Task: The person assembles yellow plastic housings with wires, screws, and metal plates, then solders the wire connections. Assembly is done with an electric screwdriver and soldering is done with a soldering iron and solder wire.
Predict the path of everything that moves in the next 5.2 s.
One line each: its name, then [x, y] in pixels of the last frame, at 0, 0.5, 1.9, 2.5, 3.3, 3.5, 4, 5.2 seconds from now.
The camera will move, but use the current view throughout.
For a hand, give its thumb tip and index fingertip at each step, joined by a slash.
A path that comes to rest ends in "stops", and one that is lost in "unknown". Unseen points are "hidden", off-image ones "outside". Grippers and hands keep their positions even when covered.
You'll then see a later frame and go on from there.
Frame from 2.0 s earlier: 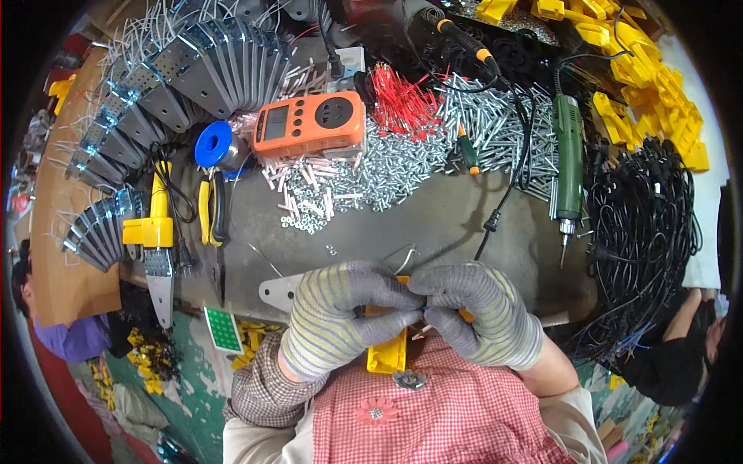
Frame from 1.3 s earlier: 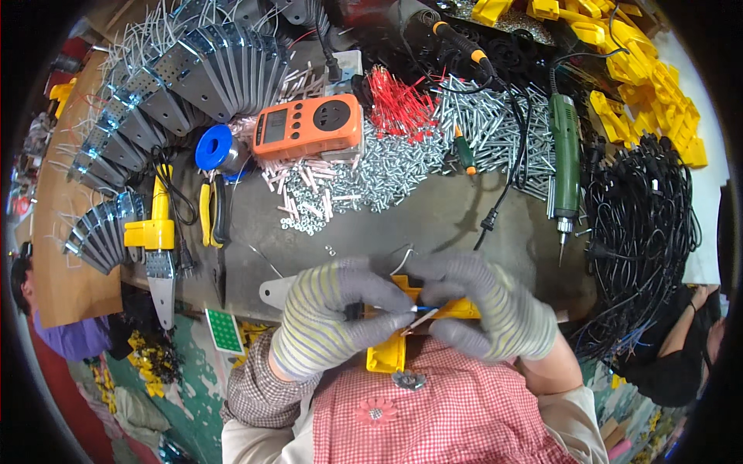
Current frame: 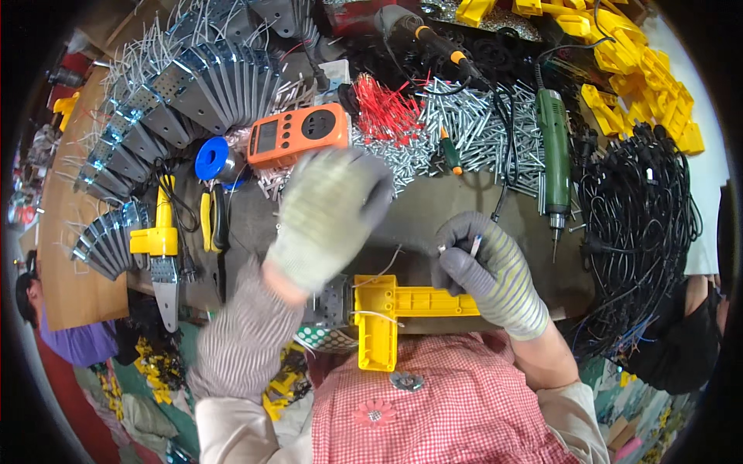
black power cord: [497, 213] [503, 209] [476, 190] [450, 230] [430, 229] [432, 224] [432, 229] [418, 240]
red indicator light with leads: hidden hidden [396, 230] [341, 299] hidden hidden hidden [348, 359]
red indicator light with leads: hidden hidden [413, 245] [397, 232] stops
left hand: [380, 183]/[377, 180] [388, 146]/[402, 135] [365, 240]/[367, 221] [350, 302]/[341, 292] [380, 311]/[371, 297] [378, 310]/[370, 296] [375, 310]/[364, 297] [371, 319]/[361, 310]
right hand: [438, 261]/[436, 250] [451, 254]/[451, 236] [407, 238]/[406, 224] [403, 301]/[400, 290] [397, 298]/[396, 289] [404, 301]/[408, 270] [406, 311]/[402, 291] [403, 330]/[389, 321]

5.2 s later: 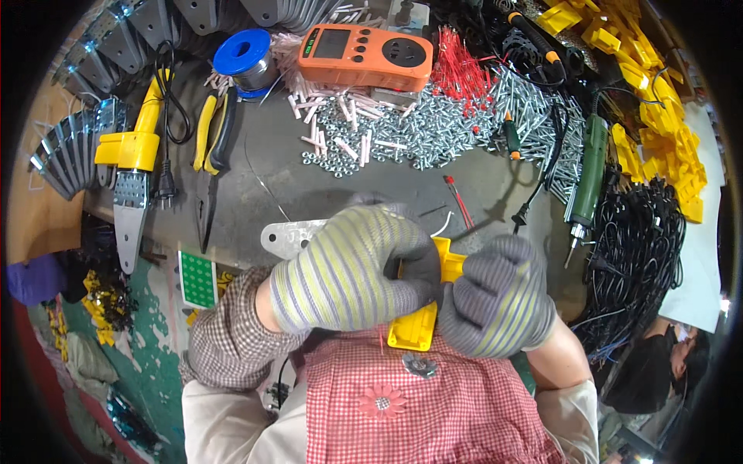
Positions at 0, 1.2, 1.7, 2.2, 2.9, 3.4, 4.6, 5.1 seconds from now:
black power cord: [521, 216] [527, 212] [553, 189] [553, 189] [553, 189] [556, 214] [541, 207] [538, 211]
red indicator light with leads: [382, 336] [397, 274] [454, 242] [468, 255] hidden hidden hidden hidden
left hand: [420, 291]/[412, 279] [366, 301]/[384, 284] [434, 253]/[433, 242] [449, 264]/[451, 252] [454, 271]/[455, 253] [446, 264]/[453, 252] [445, 267]/[441, 257] [447, 275]/[447, 260]
right hand: [450, 308]/[443, 297] [455, 296]/[460, 282] [464, 233]/[462, 220] [483, 261]/[486, 249] [500, 247]/[506, 243] [486, 289]/[497, 272] [474, 272]/[479, 265] [471, 279]/[477, 263]

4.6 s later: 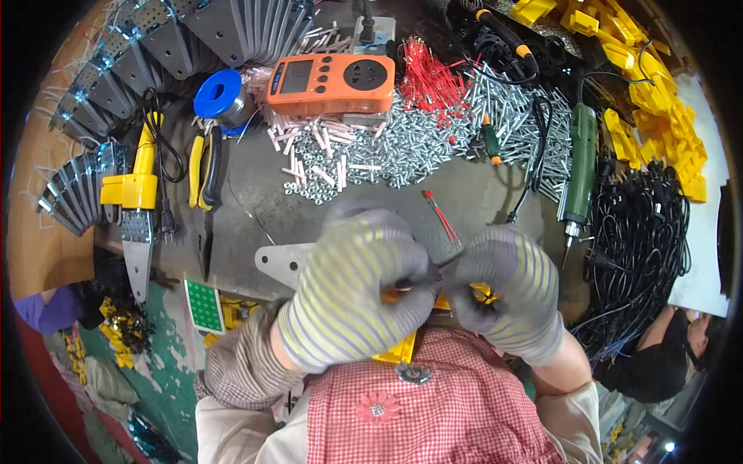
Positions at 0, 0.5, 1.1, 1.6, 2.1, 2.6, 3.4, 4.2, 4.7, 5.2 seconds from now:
black power cord: [512, 217] [511, 221] [510, 219] [505, 241] stops
black and orange soldering iron: [503, 32] [503, 32] [503, 32] [503, 32] [503, 32] [510, 30] [547, 191] [537, 196] [578, 179] [503, 203]
strand of solder wire: [258, 222] [258, 222] [242, 183] [231, 149] [330, 169] [425, 196] [280, 215] [287, 232] [263, 233] [281, 249]
left hand: [419, 285]/[414, 276] [423, 292]/[421, 278] [282, 232]/[291, 212] [269, 213]/[276, 187] [353, 218]/[358, 199] [402, 207]/[392, 195] [385, 282]/[404, 277] [394, 289]/[414, 279] [373, 320]/[374, 307] [393, 330]/[394, 316]
right hand: [453, 286]/[455, 280] [449, 293]/[452, 278] [445, 318]/[445, 300] [472, 264]/[478, 215] [461, 187]/[462, 169] [502, 39]/[498, 17] [585, 139]/[566, 134] [572, 143]/[547, 142] [607, 140]/[588, 131] [532, 145]/[505, 148]

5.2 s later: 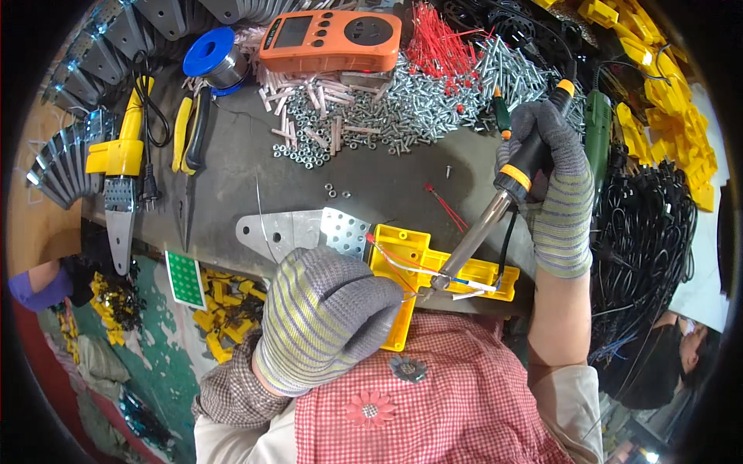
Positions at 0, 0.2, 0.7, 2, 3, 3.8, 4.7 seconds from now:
black power cord: [510, 230] [510, 230] [510, 230] [510, 230] [550, 216] [528, 208] [527, 212]
red indicator light with leads: [378, 247] [378, 247] [378, 247] [378, 247] hidden [400, 281] [417, 268]
black and orange soldering iron: [517, 176] [514, 180] [509, 188] [523, 14] stops
strand of solder wire: [261, 215] [262, 214] [265, 217] [241, 108] [232, 167] stops
small green and orange screwdriver: [502, 114] [502, 114] [502, 114] [502, 114] [502, 114] [502, 114] [533, 124]
white insulating sleeve: [481, 287] [481, 287] [481, 287] [481, 287] [445, 273] [439, 276] [442, 284]
left hand: [384, 313]/[385, 298] [385, 316]/[389, 302] [387, 320]/[393, 303] [327, 135]/[325, 112] [413, 296]/[421, 266] [380, 300]/[396, 285] [401, 263]/[436, 234]
right hand: [551, 116]/[520, 119] [548, 117]/[514, 123] [520, 166]/[515, 114] [542, 62]/[557, 33] [476, 285]/[486, 269] [454, 281]/[450, 265] [528, 136]/[535, 110]

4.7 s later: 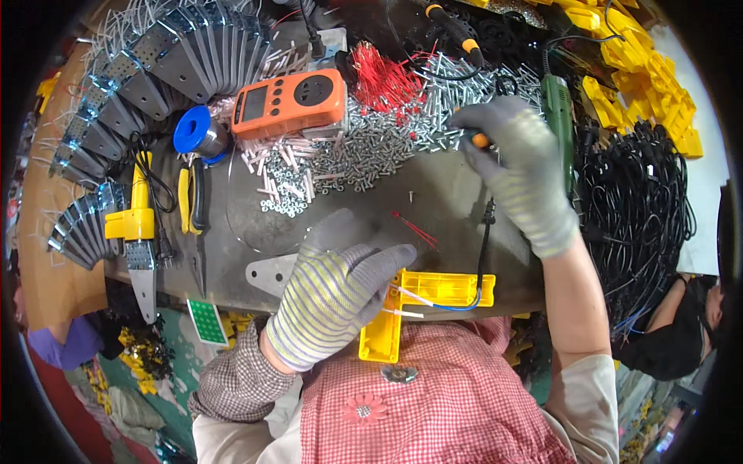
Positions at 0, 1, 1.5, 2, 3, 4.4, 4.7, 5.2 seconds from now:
yellow housing half with metal plate: [390, 292] [379, 290] hidden hidden [319, 319] [363, 267] [374, 264] [352, 261]
black power cord: [489, 215] [489, 215] [489, 215] [489, 215] [489, 215] [473, 257] [466, 251] [479, 237]
small green and orange screwdriver: [476, 135] [473, 291] hidden hidden hidden [463, 134] stops
left hand: [379, 284]/[402, 255] [360, 275]/[379, 234] [379, 295]/[394, 234] [460, 277]/[485, 225] [302, 301]/[312, 215] [367, 292]/[365, 284] [374, 279]/[380, 262] [368, 314]/[370, 292]
right hand: [473, 148]/[470, 123] [452, 286]/[449, 267] [369, 268]/[364, 224] [387, 260]/[390, 228] [538, 258]/[532, 226] [483, 263]/[484, 243] [476, 264]/[476, 246] [409, 286]/[396, 267]

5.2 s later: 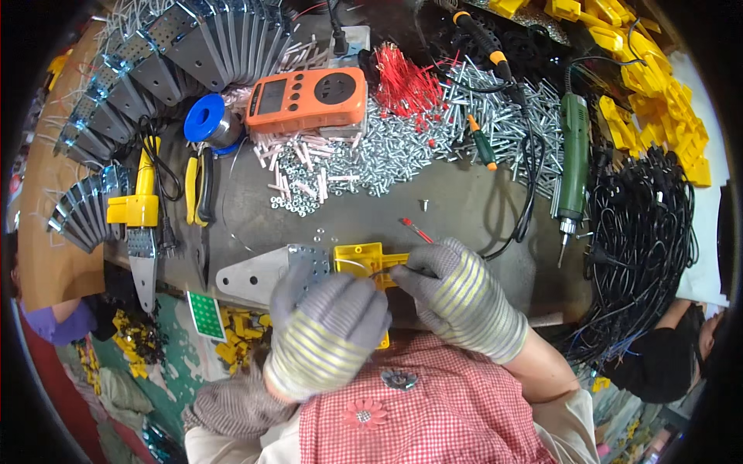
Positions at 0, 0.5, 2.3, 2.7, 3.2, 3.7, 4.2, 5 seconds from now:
yellow housing half with metal plate: [360, 267] [359, 277] [362, 270] [361, 274] [343, 274] [348, 295] [355, 293] [345, 293]
black power cord: [493, 254] [485, 259] [480, 266] stops
yellow housing cover: hidden hidden [575, 337] [486, 435] [375, 309] [358, 299] [360, 291] [351, 293]
left hand: [373, 321]/[377, 301] [372, 346]/[368, 322] [369, 320]/[366, 311] [369, 322]/[363, 310] [352, 338]/[340, 321] [364, 351]/[384, 270] [367, 303]/[376, 233] [409, 197]/[397, 196]
right hand: [417, 296]/[405, 276] [395, 292]/[386, 275] [679, 268]/[678, 211] [481, 388]/[479, 368] [394, 301]/[402, 262] [397, 261]/[414, 246] [415, 179]/[405, 165] [436, 269]/[433, 252]

